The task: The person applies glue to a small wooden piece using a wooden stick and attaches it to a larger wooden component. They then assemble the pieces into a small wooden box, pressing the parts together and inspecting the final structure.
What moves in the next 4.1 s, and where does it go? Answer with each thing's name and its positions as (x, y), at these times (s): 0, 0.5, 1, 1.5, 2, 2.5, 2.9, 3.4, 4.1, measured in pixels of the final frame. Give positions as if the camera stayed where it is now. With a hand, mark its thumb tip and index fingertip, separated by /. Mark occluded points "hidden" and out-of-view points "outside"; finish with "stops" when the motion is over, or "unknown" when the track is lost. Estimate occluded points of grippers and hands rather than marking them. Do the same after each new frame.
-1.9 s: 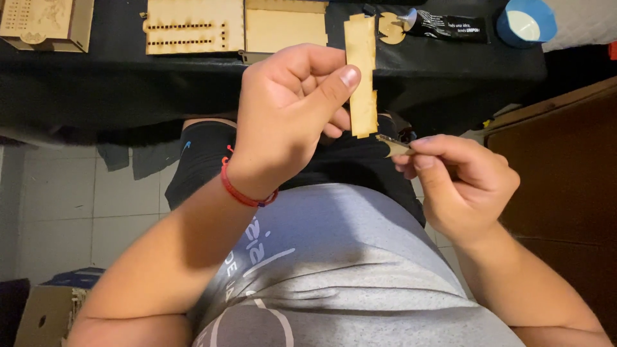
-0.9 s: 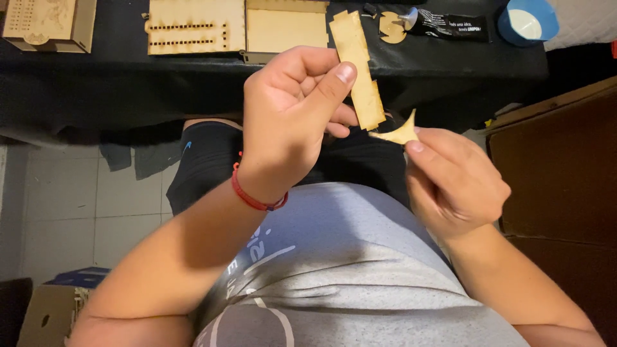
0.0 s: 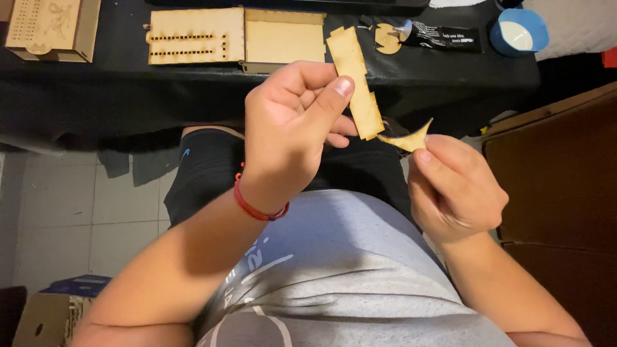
narrow tabbed wooden side piece: (356, 84) (358, 82) (361, 87) (350, 82) (347, 83) (354, 95) (356, 101) (356, 100) (350, 86)
pointed wooden glue applicator: (412, 141) (396, 139) (376, 159) (385, 164) (379, 161) (415, 127) (394, 121) (389, 149) (386, 145)
left hand: (348, 84)/(347, 87) (350, 85)/(348, 88) (353, 96)/(352, 96) (342, 85)/(339, 87) (337, 84)/(335, 86) (345, 92)/(347, 96) (350, 95)/(347, 98) (349, 94)/(348, 98) (340, 87)/(337, 91)
right hand: (415, 152)/(418, 155) (409, 151)/(408, 152) (392, 159)/(391, 157) (400, 178)/(400, 173) (396, 173)/(395, 171) (444, 131)/(435, 133) (439, 108)/(418, 122) (437, 130)/(413, 145) (414, 152)/(407, 158)

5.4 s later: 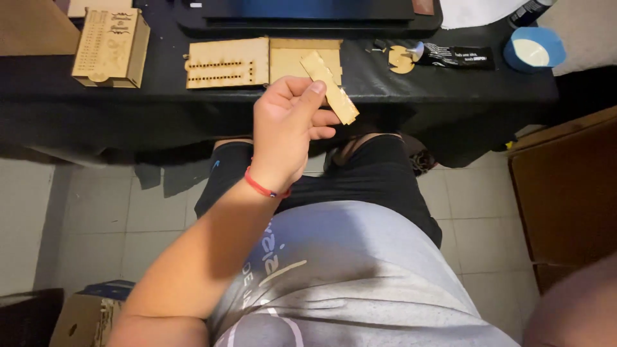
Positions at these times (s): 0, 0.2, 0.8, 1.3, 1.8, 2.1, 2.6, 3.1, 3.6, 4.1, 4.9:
narrow tabbed wooden side piece: (330, 89) (341, 93) (319, 134) (345, 136) (366, 134) (366, 135) (372, 143) (373, 150) (279, 75) (334, 57) (350, 59)
pointed wooden glue applicator: hidden hidden (436, 101) (427, 110) (398, 138) (389, 148) (390, 152) (389, 162) (437, 76) (417, 68) hidden
left hand: (317, 85)/(318, 90) (327, 89)/(330, 90) (314, 131)/(322, 121) (338, 125)/(347, 127) (359, 124)/(368, 136) (360, 126)/(370, 136) (367, 134)/(376, 137) (368, 140)/(378, 145) (275, 73)/(267, 75) (334, 55)/(312, 73) (374, 52)/(358, 69)

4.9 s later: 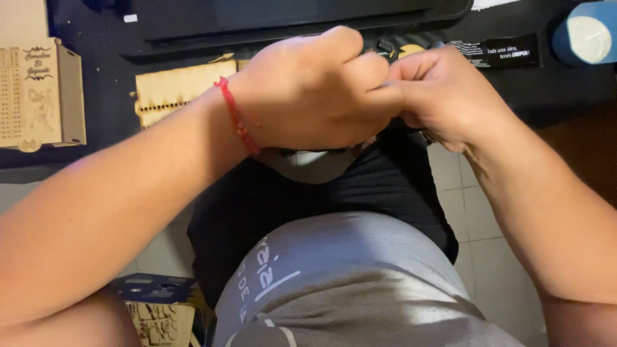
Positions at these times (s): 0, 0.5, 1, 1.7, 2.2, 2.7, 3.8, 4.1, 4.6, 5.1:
narrow tabbed wooden side piece: (342, 97) (351, 83) (336, 87) (329, 85) (326, 86) stops
wooden box with perforated hinged lid: (241, 87) (241, 87) (276, 94) (277, 92) (274, 92) (274, 92) (267, 91) (272, 92) stops
left hand: (374, 100)/(353, 117) (303, 140)/(284, 68) (299, 133)/(282, 109) (304, 127)/(283, 107) (313, 127)/(293, 112) (298, 122)/(303, 134) (311, 136)/(310, 42) (311, 123)/(326, 30) (318, 131)/(326, 28) (324, 128)/(328, 37)
right hand: (368, 97)/(395, 104) (352, 72)/(373, 96) (336, 78)/(358, 99) (331, 78)/(352, 98) (332, 77)/(360, 97) (331, 75)/(355, 106) (324, 80)/(347, 111) (328, 78)/(339, 88) (329, 74)/(338, 87) (354, 103)/(349, 58)

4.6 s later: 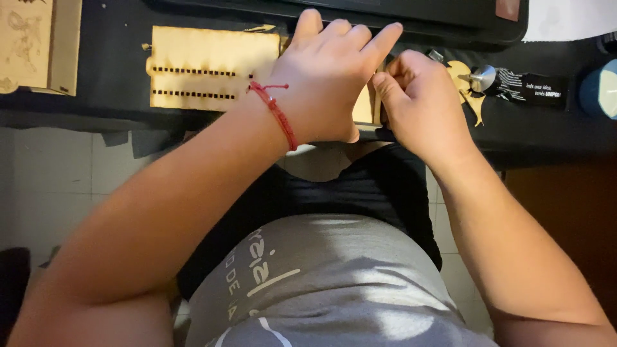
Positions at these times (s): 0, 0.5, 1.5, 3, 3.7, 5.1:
wooden box with perforated hinged lid: (323, 82) (327, 85) (324, 83) (339, 82) (340, 85) (474, 199)
left hand: (351, 134)/(393, 28) (361, 133)/(394, 38) (199, 135)/(165, 62) (321, 133)/(307, 84) (341, 135)/(359, 59) (440, 205)/(465, 180)
right hand: (381, 77)/(389, 93) (401, 113)/(404, 64) (383, 138)/(408, 61) (387, 131)/(379, 88) (379, 131)/(377, 86) (460, 209)/(524, 203)

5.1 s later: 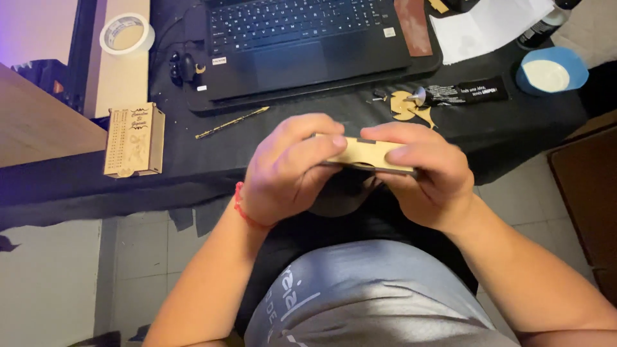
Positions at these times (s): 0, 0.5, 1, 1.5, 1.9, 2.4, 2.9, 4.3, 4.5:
wooden box with perforated hinged lid: (366, 156) (387, 186) (407, 232) (391, 240) (398, 258) (393, 248) (377, 252) (364, 287) (368, 278)
left hand: (347, 164)/(347, 143) (368, 239)/(356, 207) (405, 336)/(407, 332) (371, 342)/(350, 248) (380, 338)/(336, 216) (334, 298)/(306, 213) (323, 281)/(306, 225) (406, 339)/(362, 239) (411, 324)/(367, 230)
right hand: (373, 169)/(394, 150) (427, 234)/(492, 198) (504, 299)/(492, 253) (451, 249)/(501, 178) (457, 305)/(496, 190) (427, 268)/(491, 176) (422, 265)/(461, 168) outside/(428, 238) (414, 337)/(421, 236)

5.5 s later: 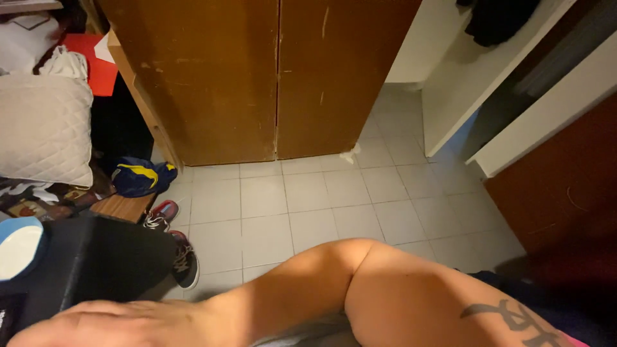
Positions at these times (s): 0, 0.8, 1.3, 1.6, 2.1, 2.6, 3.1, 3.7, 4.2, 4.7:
wooden box with perforated hinged lid: hidden (150, 278) (137, 284) (134, 302) (135, 320) outside outside outside outside outside
left hand: outside/(156, 282) outside/(64, 269) outside/(23, 279) outside/(2, 318) outside/(112, 338) outside outside outside outside outside
right hand: outside (220, 276)/(175, 200) (231, 296)/(133, 208) (229, 300)/(137, 230) (228, 336)/(116, 256) outside/(123, 285) (287, 321)/(208, 266) outside/(189, 298) outside outside

